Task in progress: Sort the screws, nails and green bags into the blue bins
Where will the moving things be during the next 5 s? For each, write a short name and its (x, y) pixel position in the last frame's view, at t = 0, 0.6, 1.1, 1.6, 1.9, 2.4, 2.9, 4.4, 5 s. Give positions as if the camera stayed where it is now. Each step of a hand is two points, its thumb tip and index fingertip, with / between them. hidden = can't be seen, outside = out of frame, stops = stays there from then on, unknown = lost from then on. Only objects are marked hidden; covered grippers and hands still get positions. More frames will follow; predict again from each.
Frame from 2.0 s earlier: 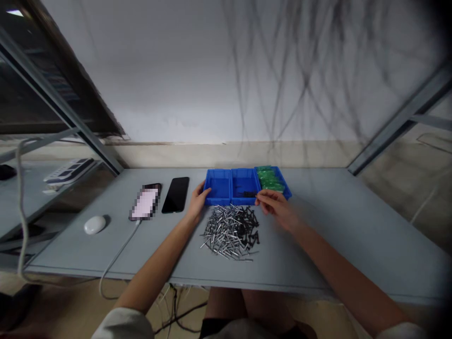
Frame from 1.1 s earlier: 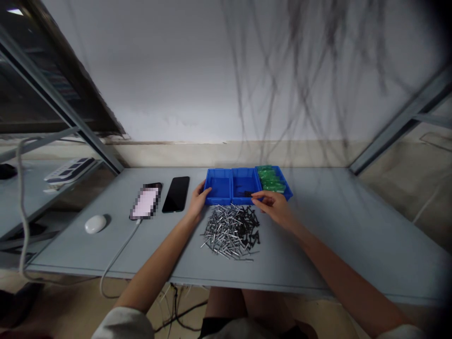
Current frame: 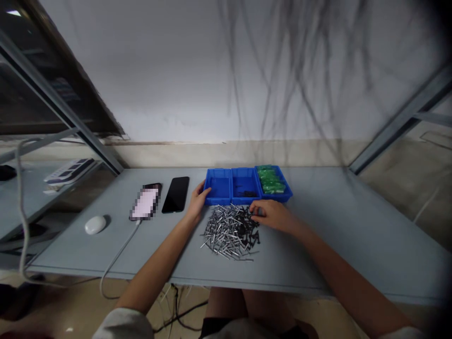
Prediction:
black screw: (249, 212) (248, 206) (253, 198) (255, 194) hidden hidden hidden hidden hidden
black screw: hidden hidden hidden hidden hidden hidden (253, 215) (251, 207) (254, 196)
left hand: (212, 188)/(209, 179) (212, 187)/(209, 180) (211, 188)/(209, 180) (211, 188)/(209, 180) (211, 188)/(209, 179) (211, 188)/(209, 179) (140, 190)/(131, 187) unknown
right hand: (254, 217)/(250, 214) (251, 210)/(245, 203) (256, 202)/(252, 191) (257, 196)/(255, 190) (259, 198)/(252, 191) (258, 219)/(254, 216) (258, 219)/(254, 217) (252, 208)/(253, 207) (257, 197)/(255, 196)

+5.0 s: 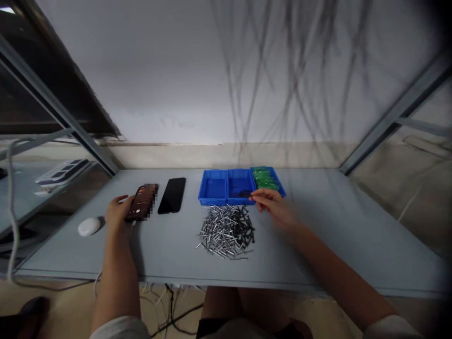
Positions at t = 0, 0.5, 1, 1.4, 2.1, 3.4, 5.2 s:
right hand: (251, 197)/(250, 196) (250, 196)/(249, 196) (249, 197)/(248, 197) (247, 198)/(246, 197) (249, 219)/(246, 215) (249, 218)/(248, 219) (247, 209)/(245, 206)

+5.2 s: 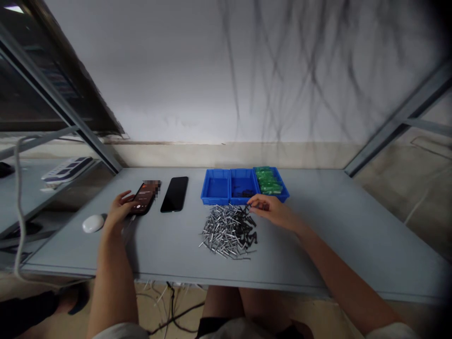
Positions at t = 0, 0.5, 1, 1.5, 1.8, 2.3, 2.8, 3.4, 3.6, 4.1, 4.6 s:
black screw: (248, 206) (252, 200) (251, 199) (254, 193) (254, 193) (252, 192) (252, 193) hidden hidden hidden hidden
right hand: (250, 209)/(248, 206) (252, 203)/(252, 204) (253, 200)/(254, 199) (258, 193)/(256, 193) (257, 193)/(257, 192) (255, 194)/(254, 193) (253, 194)/(253, 194) (249, 213)/(247, 212) (249, 220)/(247, 216) (252, 216)/(249, 213) (254, 214)/(250, 209)

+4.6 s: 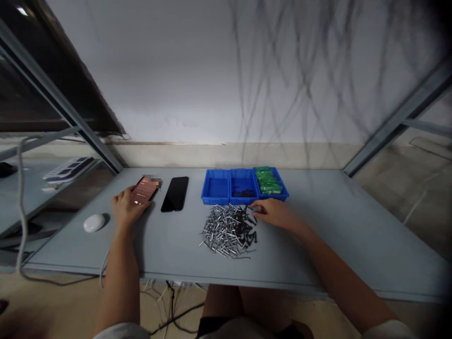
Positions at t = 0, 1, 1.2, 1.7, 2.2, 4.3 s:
black screw: (250, 209) (249, 203) (252, 197) (255, 192) hidden hidden
right hand: (254, 213)/(250, 208) (250, 202)/(250, 205) (254, 197)/(252, 197) (257, 193)/(256, 191) (253, 195)/(251, 188) (253, 201)/(252, 203)

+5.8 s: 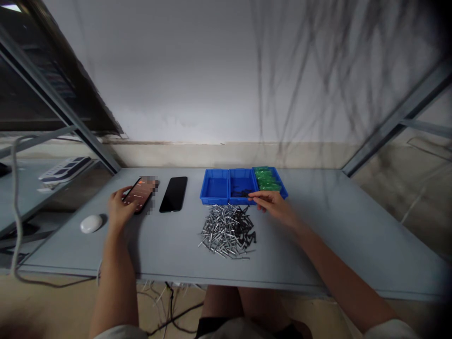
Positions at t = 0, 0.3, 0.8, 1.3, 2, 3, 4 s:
black screw: hidden hidden hidden hidden (247, 216) (250, 217) (250, 198)
right hand: (253, 199)/(247, 196) (253, 198)/(248, 195) (250, 200)/(245, 192) (250, 219)/(246, 215) (251, 220)/(248, 219) (255, 219)/(253, 220) (253, 199)/(251, 198)

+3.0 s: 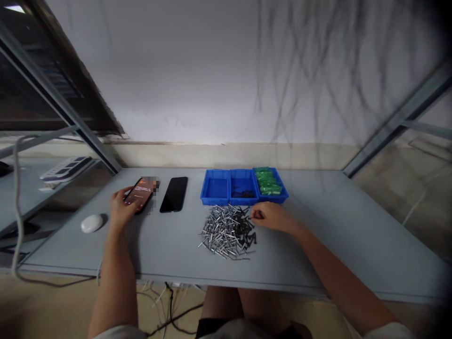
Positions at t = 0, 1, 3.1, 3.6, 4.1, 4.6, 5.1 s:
black screw: (251, 218) (251, 199) hidden hidden hidden hidden hidden
black screw: hidden hidden (248, 214) (247, 208) (256, 198) (254, 194) hidden
right hand: (255, 219)/(253, 221) (253, 200)/(251, 199) (250, 216)/(248, 218) (248, 211)/(247, 211) (258, 198)/(257, 197) (256, 195)/(254, 194) (250, 203)/(246, 199)

